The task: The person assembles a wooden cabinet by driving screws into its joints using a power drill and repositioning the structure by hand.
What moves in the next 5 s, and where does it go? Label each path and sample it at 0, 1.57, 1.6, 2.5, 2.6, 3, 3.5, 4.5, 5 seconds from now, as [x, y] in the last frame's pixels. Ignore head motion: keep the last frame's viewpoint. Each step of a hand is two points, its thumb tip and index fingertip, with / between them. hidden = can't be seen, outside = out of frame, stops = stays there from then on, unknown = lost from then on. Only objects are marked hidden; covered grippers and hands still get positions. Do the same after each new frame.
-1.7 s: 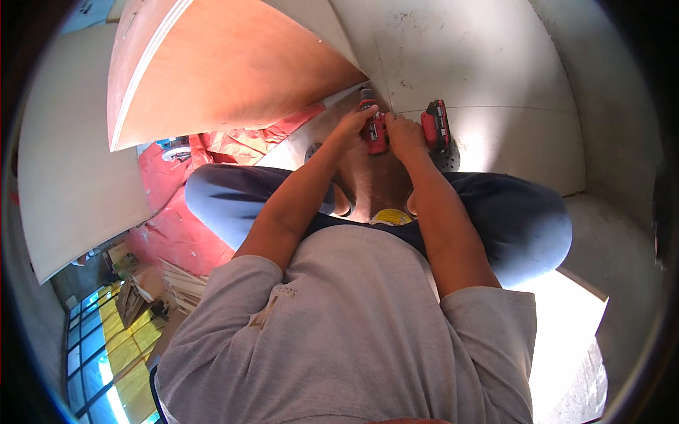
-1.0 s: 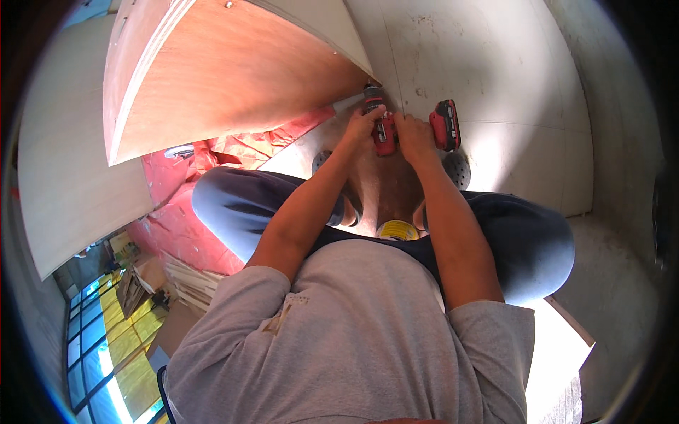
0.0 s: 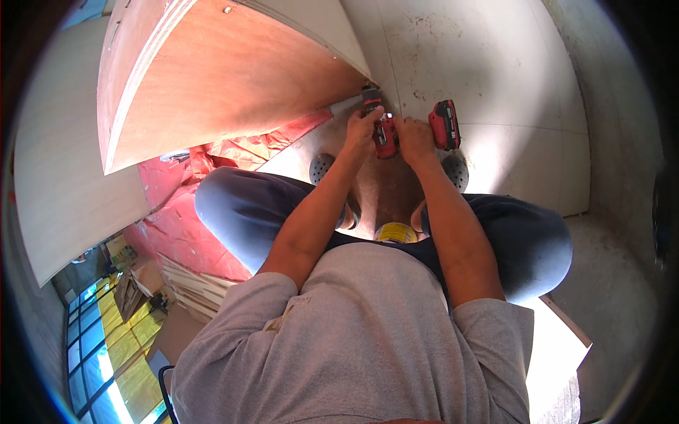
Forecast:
red cordless drill: [398, 131] [391, 143] [384, 140] [354, 177] [358, 179] [352, 177] [339, 182] [307, 174] [306, 179]
left hand: [381, 105]/[376, 108] [378, 118]/[378, 121] [372, 119]/[371, 121] [290, 152]/[315, 153] [292, 144]/[314, 150] [301, 141]/[312, 148] [298, 141]/[295, 137] [280, 153]/[273, 136] [275, 145]/[273, 143]
right hand: [404, 131]/[401, 123] [397, 145]/[396, 137] [392, 142]/[391, 133] [354, 186]/[348, 167] [358, 188]/[354, 170] [353, 190]/[346, 174] [349, 184]/[343, 171] [312, 176]/[309, 166] [296, 180]/[297, 167]

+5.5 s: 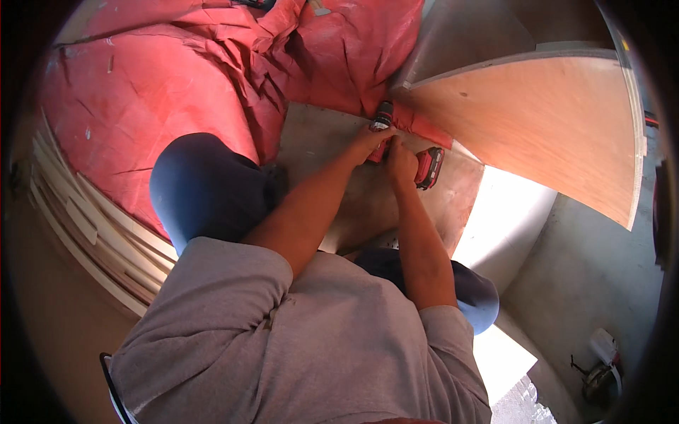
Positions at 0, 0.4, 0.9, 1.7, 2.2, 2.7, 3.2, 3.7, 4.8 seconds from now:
left hand: [394, 130]/[387, 132] [392, 128]/[379, 127] [391, 126]/[378, 126] [390, 125]/[376, 124] [386, 124]/[367, 124] [387, 124]/[367, 123] [386, 124]/[367, 123] [385, 126]/[366, 130] [383, 130]/[364, 133]

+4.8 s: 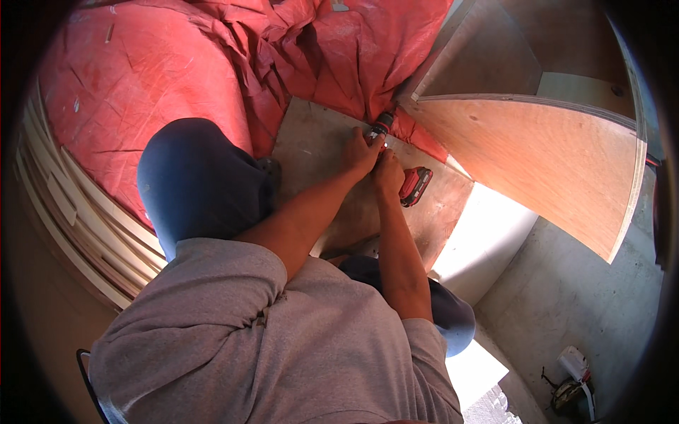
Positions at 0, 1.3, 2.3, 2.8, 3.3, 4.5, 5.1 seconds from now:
left hand: [383, 137]/[363, 137] [392, 111]/[387, 110] unknown

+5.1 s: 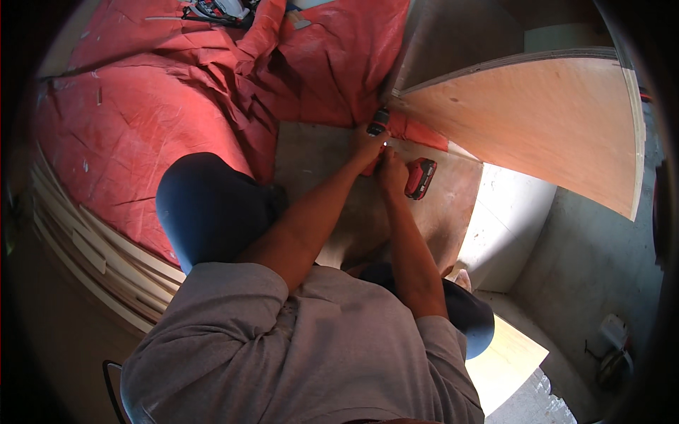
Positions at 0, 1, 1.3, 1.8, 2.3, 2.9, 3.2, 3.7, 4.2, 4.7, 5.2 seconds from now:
red cordless drill: [384, 161] [375, 163] [376, 166] [367, 173] [381, 156] [380, 161] [383, 169] [390, 158] [390, 153] [387, 155] [386, 165]
left hand: [388, 133]/[376, 133] [383, 96]/[377, 102] [385, 103]/[387, 106] [377, 45]/[377, 49] unknown
right hand: [383, 158]/[386, 154] [377, 159]/[380, 154] [380, 165]/[385, 162] [374, 176]/[377, 163] [381, 155]/[386, 149] [384, 162]/[385, 156] [387, 168]/[390, 163] [393, 155]/[397, 150] [389, 149]/[393, 145] [383, 151]/[389, 147] [386, 163]/[392, 157]

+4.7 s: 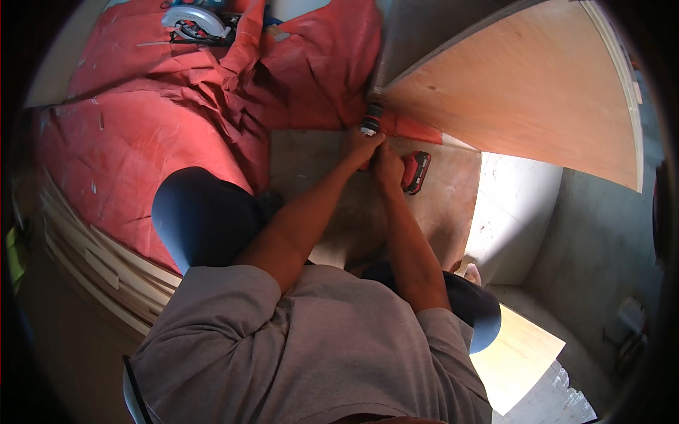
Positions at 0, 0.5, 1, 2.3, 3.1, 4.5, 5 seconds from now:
red cordless drill: [380, 155] [378, 165] [384, 157] [382, 156] [380, 159] [425, 170] [399, 176]
left hand: [382, 137]/[366, 134] [384, 134]/[375, 138] [392, 115]/[384, 99] [390, 128]/[383, 135] [386, 132]/[377, 142] unknown
right hand: [375, 151]/[381, 146] [378, 163]/[384, 157] [390, 157]/[392, 151] [386, 153]/[389, 147] [383, 157]/[387, 153] [413, 164]/[421, 164] [401, 165]/[400, 161]

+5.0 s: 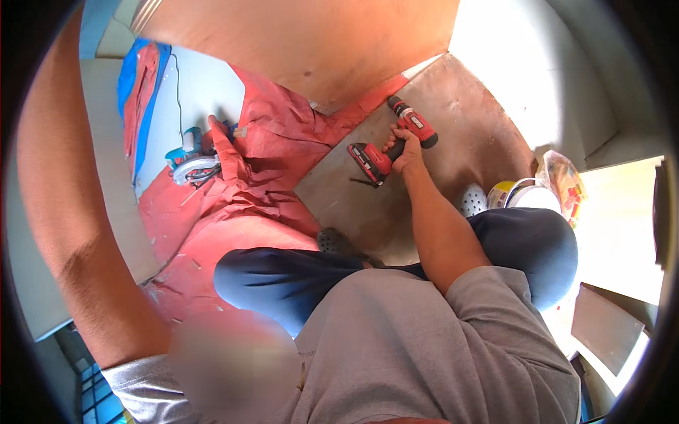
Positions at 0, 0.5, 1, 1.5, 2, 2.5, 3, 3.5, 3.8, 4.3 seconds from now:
red cordless drill: [404, 139] [402, 131] [433, 107] [441, 92] [440, 90] [443, 88] [453, 86] [452, 84] [453, 84] [460, 91]
right hand: [396, 131]/[394, 128] [393, 125]/[390, 121] [430, 98]/[427, 94] [439, 80]/[434, 79] [439, 79]/[433, 75] [444, 78]/[439, 74] [448, 75]/[443, 75] [448, 73]/[445, 73] [449, 73]/[447, 74] [456, 81]/[454, 83]

